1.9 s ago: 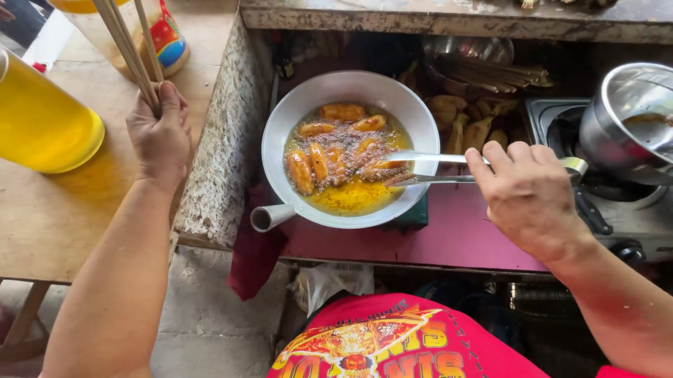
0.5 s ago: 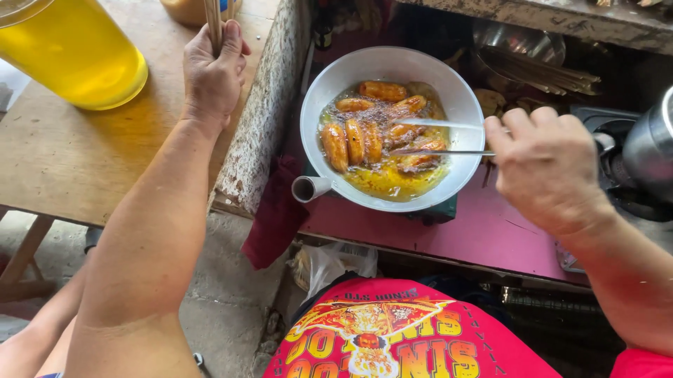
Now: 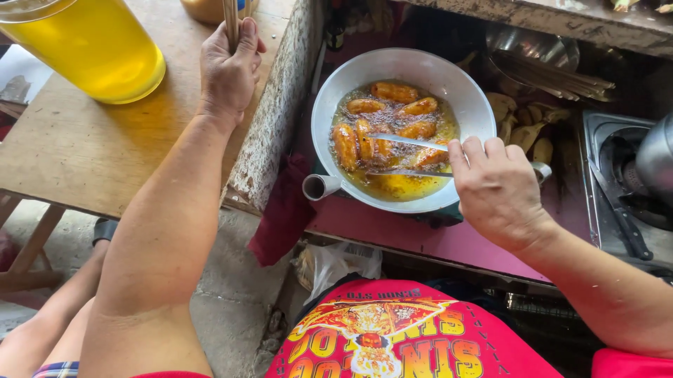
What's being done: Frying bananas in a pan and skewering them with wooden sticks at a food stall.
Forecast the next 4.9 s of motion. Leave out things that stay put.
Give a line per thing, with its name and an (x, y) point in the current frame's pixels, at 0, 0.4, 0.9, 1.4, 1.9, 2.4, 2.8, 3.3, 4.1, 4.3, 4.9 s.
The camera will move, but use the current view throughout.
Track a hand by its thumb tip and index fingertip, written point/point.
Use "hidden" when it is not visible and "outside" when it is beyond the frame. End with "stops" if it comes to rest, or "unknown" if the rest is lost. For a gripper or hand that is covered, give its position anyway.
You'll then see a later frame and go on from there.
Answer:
metal tongs: (442, 159) (446, 156) (466, 118) (455, 130) (402, 171) (468, 166) (440, 179) (458, 166) (437, 166) (447, 164) (476, 168)
bunch of wooden skewers: (232, 19) (234, 13) outside (234, 2) (236, 10) (237, 13) (227, 9) (171, 44) (336, 211) (333, 211) (366, 202)
fried banana: (345, 146) (345, 146) (345, 146) (345, 146) (345, 146) (345, 146) (345, 146) (345, 146) (388, 173) (391, 161) (415, 130)
fried banana: (365, 140) (365, 134) (370, 113) (374, 137) stops
fried banana: (383, 145) (386, 140) (394, 117) stops
left hand: (252, 23)/(255, 39) (253, 21)/(256, 36) (249, 20)/(255, 35) (251, 21)/(256, 38) (254, 21)/(256, 39) (255, 21)/(259, 35) (244, 17)/(249, 28) (223, 61)/(236, 78) (328, 274)/(332, 252) (328, 276)/(330, 251) (355, 267)/(362, 243)
right hand: (468, 169)/(456, 141) (466, 179)/(472, 143) (485, 146)/(499, 130) (480, 155)/(493, 132) (418, 197)/(433, 176) (499, 189)/(518, 192) (476, 198)/(467, 172) (477, 184)/(489, 169) (460, 174)/(469, 165) (480, 174)/(480, 176) (481, 181)/(482, 190)

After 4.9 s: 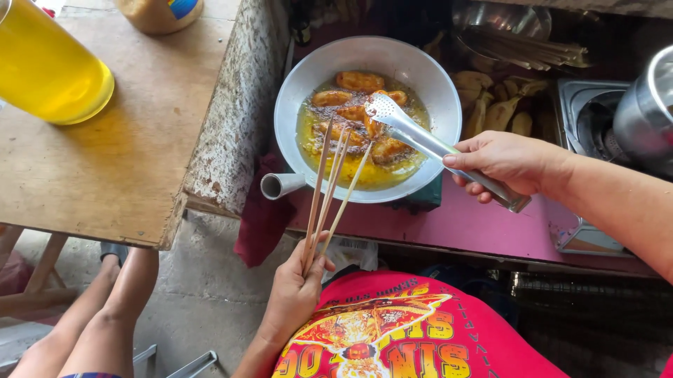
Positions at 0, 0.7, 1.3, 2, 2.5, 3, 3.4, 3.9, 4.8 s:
metal tongs: (436, 149) (428, 150) (417, 177) (408, 174) (422, 181) (454, 158) (456, 138) (454, 138) (390, 90)
bunch of wooden skewers: (329, 194) (323, 189) (325, 163) (323, 125) (384, 116) (349, 45) (288, 20) (256, 19) (247, 18)
fried banana: (375, 118) (370, 105) (362, 131) (354, 127) (358, 133) (325, 71) (294, 36) (290, 17) (288, 14)
fried banana: (390, 149) (390, 149) (390, 149) (390, 149) (390, 149) (390, 149) (390, 149) (396, 139) (375, 150)
left hand: (322, 258)/(329, 234) (336, 246)/(339, 225) (346, 220)/(347, 198) (348, 190)/(352, 192) (358, 186)/(352, 194) (288, 108)/(276, 122) (247, 60)/(236, 73) (243, 53)/(235, 68) (239, 51)/(235, 67)
right hand: (443, 162)/(445, 171) (433, 169)/(434, 174) (426, 204)/(421, 183) (425, 206)/(418, 184) (439, 206)/(424, 190) (470, 168)/(459, 185) (478, 161)/(492, 141) (489, 132)/(487, 142) (416, 93)/(419, 93)

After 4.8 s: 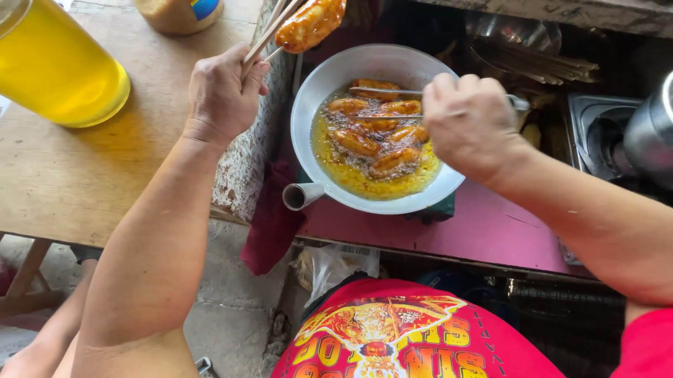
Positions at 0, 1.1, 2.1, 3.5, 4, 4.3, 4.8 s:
metal tongs: (415, 104) (476, 107) (401, 84) (491, 128) (495, 134) (495, 139) (500, 142)
bunch of wooden skewers: (273, 26) (285, 23) (292, 24) (349, 45) (363, 191) (364, 199) (370, 195)
fried banana: (311, 23) (315, 26) (316, 31) (330, 85) (347, 208) (352, 211) (357, 205)
fried banana: (347, 106) (375, 104) (343, 111) (405, 110) (403, 114) (403, 120) (407, 121)
left hand: (263, 60)/(257, 77) (267, 64)/(263, 77) (268, 68)/(263, 78) (276, 123)/(253, 140) (307, 267)/(310, 271) (313, 273)/(320, 278) (317, 266)/(326, 268)
right hand: (443, 109)/(445, 109) (497, 119)/(515, 115) (428, 75)/(427, 72) (511, 136)/(507, 152) (511, 138)/(505, 152) (514, 144)/(502, 157) (518, 147)/(507, 162)

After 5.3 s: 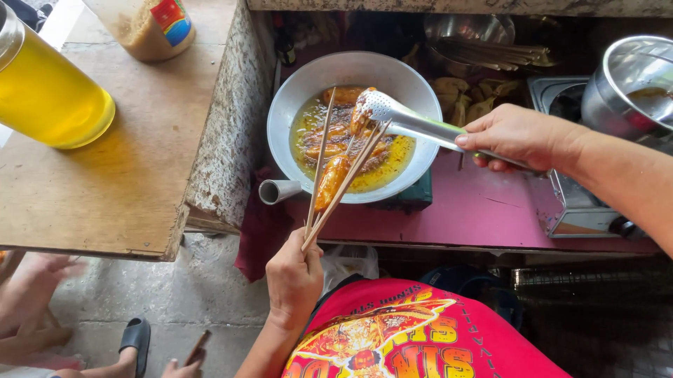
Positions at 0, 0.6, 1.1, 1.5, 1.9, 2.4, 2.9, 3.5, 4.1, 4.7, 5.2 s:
metal tongs: (442, 132) (434, 153) (431, 161) (435, 147) (449, 131) (430, 134) (419, 142) (420, 148) stops
bunch of wooden skewers: (334, 173) (338, 167) (344, 166) (345, 145) (260, 54) (275, 16) (225, 5) (223, 4) (246, 14) (288, 19) (269, 35)
fried banana: (331, 183) (337, 170) (342, 171) (331, 165) (283, 109) (280, 74) (290, 65) (288, 57) (295, 76) (289, 77) (282, 63)
fried banana: (362, 113) (357, 120) (361, 126) (353, 121) (325, 61) (335, 51) (349, 19) (336, 6) (346, 41) (327, 52) (319, 31)
left hand: (308, 244)/(314, 240) (316, 229)/(323, 224) (322, 222)/(327, 228) (312, 210)/(311, 220) (249, 147)/(251, 165) (239, 92)/(239, 100) (246, 96)/(252, 112) (254, 96)/(253, 101) (264, 104)/(259, 106) (258, 102)/(250, 110) (250, 92)/(238, 98)
right hand: (457, 141)/(449, 153) (449, 166)/(451, 179) (451, 175)/(455, 191) (452, 155)/(459, 171) (469, 141)/(474, 161) (461, 159)/(467, 125) (452, 165)/(452, 129) (456, 175)/(458, 137) (453, 176)/(454, 138) (463, 173)/(453, 136) (452, 144)/(440, 138)

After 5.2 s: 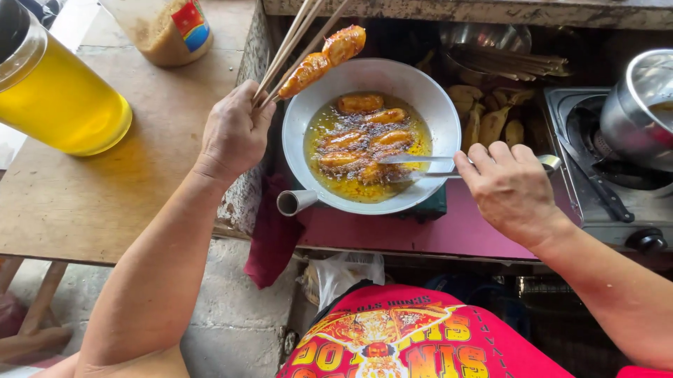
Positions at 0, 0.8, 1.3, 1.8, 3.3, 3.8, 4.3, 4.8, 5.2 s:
metal tongs: (447, 166) (452, 154) (425, 170) (408, 175) (434, 140) (460, 125) (458, 144) (468, 129) (433, 121)
bunch of wooden skewers: (292, 47) (282, 56) (278, 61) (275, 63) (279, 62) stops
fried banana: (344, 44) (336, 40) (332, 41) (331, 44) stops
fried banana: (391, 139) (391, 139) (391, 139) (391, 139) (380, 146) (397, 147) (399, 145) (393, 162) (393, 162)
fried banana: (381, 171) (375, 162) (379, 162) (350, 179) (380, 175) stops
right hand: (478, 163)/(465, 155) (470, 157)/(490, 166) (456, 182)/(459, 176) (429, 180)/(439, 175) (459, 148)/(471, 138) (483, 128)/(504, 135) (482, 153)/(495, 147) (491, 138)/(512, 132) (471, 118)/(463, 115)

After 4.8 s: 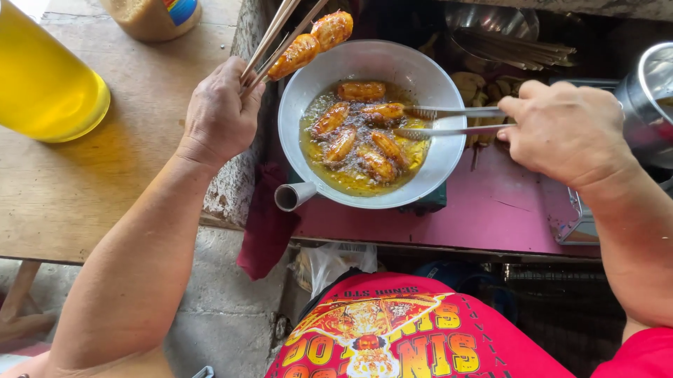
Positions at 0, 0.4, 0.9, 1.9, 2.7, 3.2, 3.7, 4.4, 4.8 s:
metal tongs: (475, 121) (438, 111) (458, 106) (431, 83) hidden hidden (466, 117) (478, 135) (477, 133)
bunch of wooden skewers: (277, 42) (278, 38) (280, 36) (302, 12) (336, 25) (344, 26) (354, 28) (351, 27) (347, 19)
fried banana: (293, 57) (294, 55) (293, 55) (289, 51) (310, 49) (308, 48) (306, 46) (306, 53) (303, 51)
fried banana: (331, 30) (332, 28) (330, 28) (326, 26) (342, 26) (342, 22) (343, 17) (346, 22) (343, 17)
fried banana: (361, 91) (361, 91) (361, 91) (371, 98) (379, 98) stops
fried banana: (383, 110) (381, 112) (389, 121) (405, 121) stops
left hand: (259, 85)/(247, 89) (260, 84)/(247, 89) (259, 85)/(246, 87) (264, 82)/(252, 82) (277, 60)/(287, 51) (284, 67)/(282, 72) (286, 84)/(278, 85) (281, 88)/(268, 85) (277, 87)/(264, 82)
right hand: (499, 131)/(521, 125) (479, 109)/(471, 105) (484, 104)/(497, 110) (455, 81)/(460, 75) unknown

